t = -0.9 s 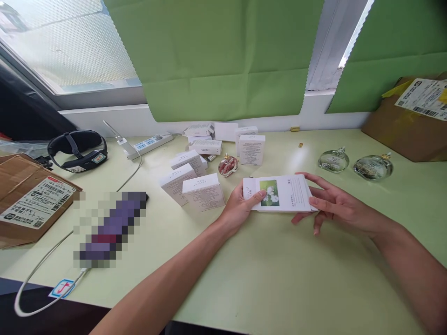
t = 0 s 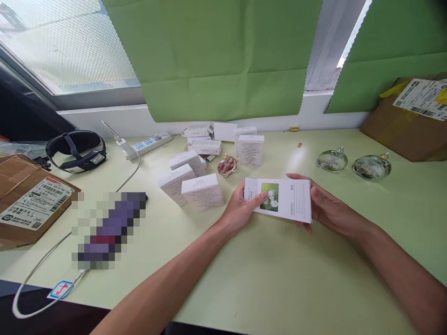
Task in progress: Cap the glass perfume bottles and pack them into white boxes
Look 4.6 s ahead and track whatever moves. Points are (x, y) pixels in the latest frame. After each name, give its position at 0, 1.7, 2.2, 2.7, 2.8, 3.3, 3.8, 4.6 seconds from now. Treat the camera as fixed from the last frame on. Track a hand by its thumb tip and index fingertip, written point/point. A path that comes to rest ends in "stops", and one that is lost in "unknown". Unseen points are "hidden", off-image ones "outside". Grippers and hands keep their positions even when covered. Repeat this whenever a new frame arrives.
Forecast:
white perfume box with flower picture: (279, 198) (293, 147) stops
round clear glass perfume bottle: (332, 161) (332, 161) (332, 161) (316, 171) (302, 179) (272, 203) (270, 204) (276, 209)
small silver spray nozzle: hidden (247, 182) (248, 185) (250, 189) (250, 189) hidden hidden (305, 183)
left hand: (270, 192)/(263, 186) (278, 216)/(277, 223) (253, 197)/(256, 181) (254, 196)/(261, 188) (254, 192)/(259, 184) (270, 196)/(269, 180) (280, 206)/(282, 187) (287, 229)/(276, 182)
right hand: (309, 188)/(288, 177) (351, 161)/(354, 167) (327, 173)/(345, 158) (319, 172)/(319, 166) (308, 180)/(304, 172) (298, 190)/(291, 181) (283, 201)/(277, 191) (302, 186)/(301, 178)

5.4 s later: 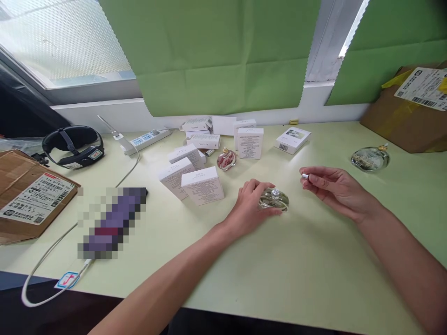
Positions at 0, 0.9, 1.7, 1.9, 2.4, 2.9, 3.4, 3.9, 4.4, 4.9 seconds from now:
round clear glass perfume bottle: (274, 200) (277, 204) (276, 204) (276, 204) (273, 198) (272, 194) (273, 194) (273, 193) (276, 186) (273, 186)
small silver spray nozzle: (305, 176) (304, 181) (282, 192) (282, 191) (280, 189) (275, 187) (274, 186) (273, 185) (278, 175) (276, 174)
left hand: (282, 213)/(276, 188) (287, 221)/(281, 187) (281, 215)/(282, 199) (281, 215)/(282, 200) (278, 209)/(278, 186) (276, 200)/(270, 176) (273, 197)/(283, 175) (273, 196)/(282, 175) (264, 176)/(266, 156) (214, 156)/(214, 151)
right hand: (309, 178)/(304, 170) (306, 180)/(299, 176) (285, 193)/(283, 188) (283, 193)/(283, 191) (281, 202)/(281, 182) (282, 204)/(274, 183) (281, 199)/(273, 184) (281, 198)/(272, 183) (280, 192)/(281, 166) (279, 190)/(280, 166)

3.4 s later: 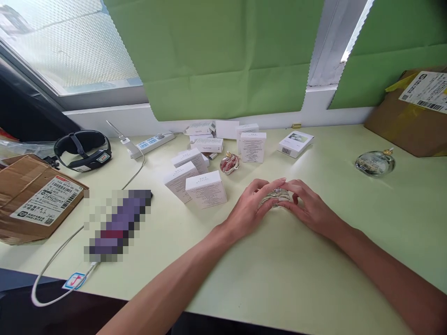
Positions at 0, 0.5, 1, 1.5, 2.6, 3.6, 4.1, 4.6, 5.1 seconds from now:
white perfume box with flower picture: (296, 143) (296, 143) (296, 143) (296, 143) (296, 143) (296, 143) (296, 143) (311, 151) (339, 166)
round clear glass perfume bottle: (277, 198) (276, 197) (279, 190) (275, 190) (280, 189) (276, 191) (274, 187) (267, 179) (265, 177)
small silver spray nozzle: (277, 191) (276, 190) (280, 180) (278, 179) hidden hidden hidden hidden hidden
silver cylindrical bottle cap: (212, 155) (212, 155) (212, 155) hidden (282, 170) (278, 180) (277, 177) (268, 169) (266, 166)
left hand: (276, 202)/(286, 180) (276, 200)/(285, 180) (267, 181)/(269, 161) (217, 159)/(217, 155) (285, 179)/(283, 165) (283, 185)/(282, 177) (279, 193)/(276, 174) (268, 185)/(267, 169) (278, 190)/(267, 163)
right hand: (284, 203)/(276, 188) (284, 203)/(275, 188) (283, 196)/(284, 170) (282, 194)/(283, 170) (284, 199)/(291, 164) (285, 195)/(277, 174) (315, 146)/(321, 148) unknown

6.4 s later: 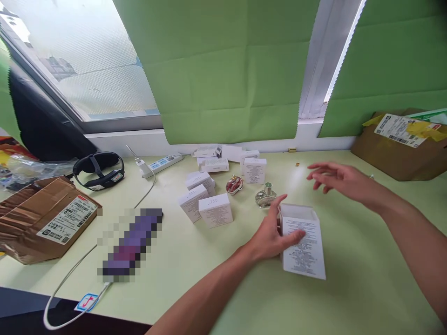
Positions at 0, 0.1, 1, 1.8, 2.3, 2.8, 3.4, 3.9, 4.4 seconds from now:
white perfume box with flower picture: (302, 242) (305, 245) (303, 234) (307, 249) (309, 256) (309, 256) (309, 256) (312, 254) (298, 221)
plain white cardboard box insert: (232, 153) (232, 153) (232, 147) (349, 205) (300, 209) (314, 215) (316, 217) (328, 188) (323, 170)
left hand: (306, 235)/(285, 196) (308, 238)/(291, 203) (307, 252)/(296, 224) (308, 238)/(297, 207) (310, 237)/(291, 197) (304, 232)/(304, 211) (300, 229)/(292, 193) (312, 243)/(299, 226) (296, 222)/(288, 200)
right hand: (310, 175)/(304, 170) (300, 154)/(298, 153) (238, 145)/(241, 144) (347, 192)/(347, 192) (322, 205)/(323, 206) (349, 201)/(307, 205) (328, 209)/(310, 198) (335, 195)/(325, 188) (324, 189)/(316, 169)

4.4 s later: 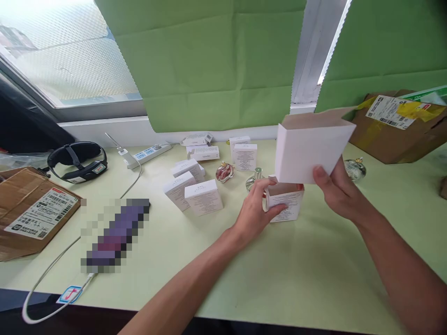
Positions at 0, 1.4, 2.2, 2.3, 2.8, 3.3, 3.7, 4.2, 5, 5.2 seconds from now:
white perfume box with flower picture: (285, 203) (286, 205) (284, 206) (284, 203) (287, 202) (286, 199) (285, 194) stops
plain white cardboard box insert: (312, 148) (291, 169) (294, 172) (299, 175) (311, 183) (303, 188) (289, 197) (285, 201) stops
left hand: (285, 206)/(277, 184) (277, 194)/(276, 181) (275, 195)/(273, 176) (276, 196)/(274, 178) (280, 202)/(281, 181) (288, 210)/(280, 181) (286, 212)/(273, 181) (281, 208)/(276, 185) (276, 203)/(275, 183) (275, 203)/(275, 183)
right hand: (312, 169)/(306, 150) (305, 181)/(293, 179) (303, 186)/(297, 170) (311, 183)/(301, 170) (338, 180)/(317, 173) (318, 187)/(308, 184) (297, 202)/(293, 193) (295, 200)/(289, 203) (294, 193)/(284, 197) (295, 194)/(286, 200)

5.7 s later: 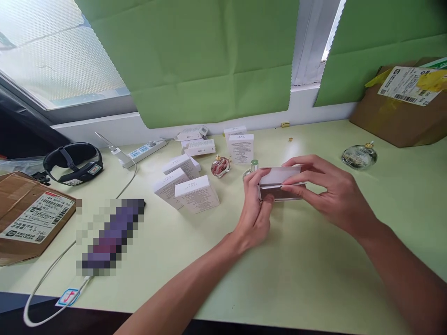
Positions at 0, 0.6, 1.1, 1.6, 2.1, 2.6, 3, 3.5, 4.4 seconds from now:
white perfume box with flower picture: (281, 185) (277, 187) (281, 199) (279, 198) (277, 192) (278, 188) (282, 194) (303, 199) (268, 186)
round clear glass perfume bottle: (249, 174) (249, 174) (249, 174) (249, 174) (249, 174) (249, 174) (249, 174) (249, 174) (297, 127)
silver cylindrical bottle cap: (254, 165) (254, 165) (254, 165) (254, 165) (254, 165) (254, 165) (254, 165) (254, 165) (322, 92)
plain white cardboard box insert: (281, 193) (277, 185) (281, 187) (279, 185) (277, 183) (277, 185) (282, 185) (303, 201) hidden
left hand: (270, 196)/(270, 172) (263, 189)/(264, 166) (268, 189)/(264, 179) (265, 183)/(268, 171) (265, 186)/(268, 168) (257, 183)/(271, 172) (269, 189)/(280, 177) (288, 216)/(301, 195) (259, 185)/(259, 166)
right hand: (290, 185)/(286, 188) (281, 181)/(277, 178) (292, 170)/(300, 167) (296, 165)/(282, 167) (290, 175)/(270, 180) (291, 179)/(274, 175) (297, 178)/(291, 162) (284, 172)/(279, 160) (308, 133)/(310, 86)

